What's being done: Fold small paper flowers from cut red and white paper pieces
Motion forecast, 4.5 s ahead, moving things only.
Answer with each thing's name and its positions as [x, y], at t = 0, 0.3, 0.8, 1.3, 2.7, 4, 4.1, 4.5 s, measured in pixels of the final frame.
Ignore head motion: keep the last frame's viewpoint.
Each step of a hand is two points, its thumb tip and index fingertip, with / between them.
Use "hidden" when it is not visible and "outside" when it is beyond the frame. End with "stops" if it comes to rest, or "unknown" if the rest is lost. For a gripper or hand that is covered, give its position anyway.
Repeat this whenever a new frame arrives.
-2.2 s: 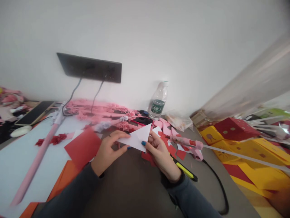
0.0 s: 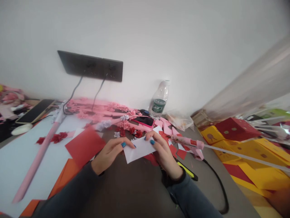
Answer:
white square paper: [138, 150] [136, 156] [132, 161] [131, 164] [131, 170] [138, 159] [135, 164] [137, 159]
left hand: [127, 143]/[132, 148] [134, 150]/[134, 144] [133, 148]/[131, 152] [132, 148]/[127, 156] [132, 148]/[126, 159] [135, 147]/[131, 159] [136, 148]/[128, 159] [139, 152]/[128, 162]

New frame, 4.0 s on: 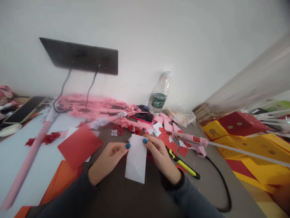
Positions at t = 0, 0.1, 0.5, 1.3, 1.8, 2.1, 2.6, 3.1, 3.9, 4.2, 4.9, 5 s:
white square paper: [136, 159] [134, 165] [135, 160] [143, 153] [136, 139] [137, 146] [130, 142] [132, 153] [133, 149] [132, 151] [133, 139] [133, 143]
left hand: [133, 147]/[129, 159] [134, 148]/[126, 159] [137, 152]/[125, 163] [140, 161]/[131, 165] [123, 138]/[119, 147] [125, 143]/[114, 152] [118, 133]/[117, 141] [127, 147]/[129, 151] [122, 143]/[124, 146] [123, 144]/[124, 150] [117, 136]/[121, 131] [123, 143]/[127, 132]
right hand: [142, 139]/[147, 150] [140, 142]/[145, 153] [141, 140]/[146, 151] [149, 135]/[153, 146] [149, 137]/[151, 149] [151, 137]/[155, 149] [145, 137]/[145, 149] [136, 145]/[135, 148] [141, 141]/[139, 143] [142, 142]/[142, 149] [141, 138]/[138, 141] [140, 139]/[137, 142]

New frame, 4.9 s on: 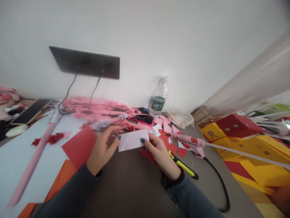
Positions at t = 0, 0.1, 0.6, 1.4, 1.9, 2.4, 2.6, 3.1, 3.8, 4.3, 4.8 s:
white square paper: [133, 140] [134, 143] [133, 146] [138, 148] [133, 149] [131, 157] [130, 157] [130, 158] [132, 156] [133, 158] [149, 139]
left hand: [119, 136]/[122, 132] [124, 143]/[127, 132] [122, 137]/[125, 137] [121, 143]/[129, 148] [132, 148]/[132, 150] [134, 150]/[137, 147] [134, 151]/[137, 147] [133, 147]/[135, 151] [135, 151]/[135, 151] [137, 154]/[135, 160] [139, 164]/[138, 170]
right hand: [141, 138]/[139, 142] [141, 139]/[137, 143] [141, 139]/[147, 145] [147, 138]/[144, 143] [138, 145]/[137, 141] [135, 145]/[136, 151] [135, 145]/[136, 152] [134, 146]/[137, 152] [136, 144]/[141, 151] [137, 143]/[143, 150] [155, 131]/[155, 135]

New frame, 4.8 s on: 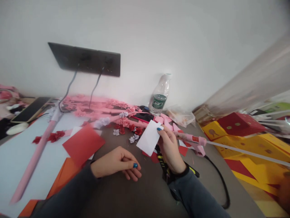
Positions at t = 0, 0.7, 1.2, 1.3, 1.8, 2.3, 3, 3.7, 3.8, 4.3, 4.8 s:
white square paper: [150, 137] [135, 145] [135, 143] [135, 143] [136, 147] [137, 147] [138, 148] [134, 138] [132, 136] [137, 129] [135, 132]
left hand: [140, 161]/[139, 168] [128, 141]/[130, 147] [127, 144]/[132, 143] [126, 142]/[130, 143] [127, 144]/[129, 148] [136, 158]/[138, 137] [131, 147]/[135, 139] [121, 133]/[124, 132] [119, 131]/[122, 130] [122, 135]/[123, 123] [124, 143]/[130, 144]
right hand: [155, 129]/[156, 134] [142, 139]/[142, 135] [143, 138]/[142, 142] [148, 135]/[146, 139] [147, 137]/[148, 143] [145, 135]/[145, 140] [141, 140]/[143, 146] [147, 132]/[149, 136] [150, 131]/[150, 134] [153, 134]/[150, 135] [147, 136]/[148, 136]

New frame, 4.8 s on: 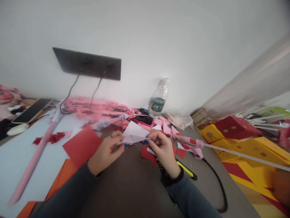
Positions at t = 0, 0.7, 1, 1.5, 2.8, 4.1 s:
left hand: [124, 144]/[129, 146] [124, 143]/[129, 145] [125, 145]/[130, 148] [128, 146]/[134, 148] [128, 140]/[127, 137] [136, 145]/[135, 141]
right hand: [146, 138]/[148, 138] [146, 142]/[150, 144] [146, 137]/[147, 133] [140, 141]/[141, 146] [138, 142]/[138, 142] [134, 142]/[139, 147]

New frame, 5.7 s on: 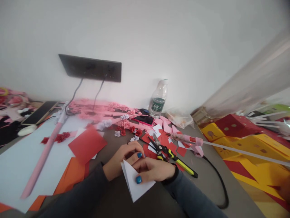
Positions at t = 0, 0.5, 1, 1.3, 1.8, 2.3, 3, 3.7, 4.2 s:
white square paper: [135, 183] [139, 169] [136, 141] [131, 130] [135, 135] [135, 134] [131, 132] [135, 134] [135, 134]
left hand: [143, 152]/[143, 160] [137, 147]/[136, 155] [140, 141]/[136, 142] [141, 132]/[139, 139] [141, 137]/[142, 140] [137, 135]/[138, 140] [134, 129]/[138, 132] [136, 132]/[141, 135] [137, 132]/[141, 135]
right hand: [136, 180]/[131, 186] [140, 167]/[135, 170] [139, 138]/[140, 140] [141, 126]/[142, 127] [144, 127]/[143, 135] [140, 130]/[143, 133] [140, 136]/[135, 137] [143, 133]/[142, 131] [142, 134]/[139, 135]

